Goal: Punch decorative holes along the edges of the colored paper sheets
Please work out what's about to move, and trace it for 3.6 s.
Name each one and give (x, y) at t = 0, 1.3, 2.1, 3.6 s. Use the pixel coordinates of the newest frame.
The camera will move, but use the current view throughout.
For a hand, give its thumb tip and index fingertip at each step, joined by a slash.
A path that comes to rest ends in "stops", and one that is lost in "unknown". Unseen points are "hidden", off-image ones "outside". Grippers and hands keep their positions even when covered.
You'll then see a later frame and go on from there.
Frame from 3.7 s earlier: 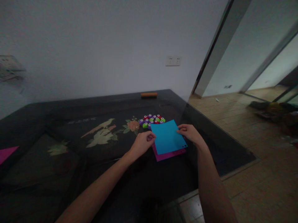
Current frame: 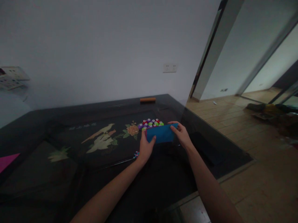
blue paper sheet: (162, 134) (162, 135) (167, 147) (164, 147)
left hand: (154, 136)/(149, 128) (152, 134)/(149, 128) (162, 155)/(163, 150) (161, 165)/(162, 154)
right hand: (170, 126)/(168, 125) (167, 130)/(168, 126) (167, 140)/(167, 137) (168, 136)/(164, 131)

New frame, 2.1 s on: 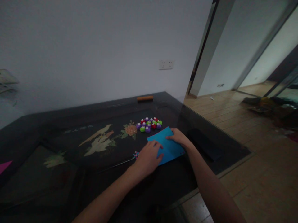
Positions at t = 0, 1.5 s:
left hand: (161, 154)/(163, 148) (160, 164)/(162, 153)
right hand: (166, 138)/(166, 135) (166, 134)/(163, 129)

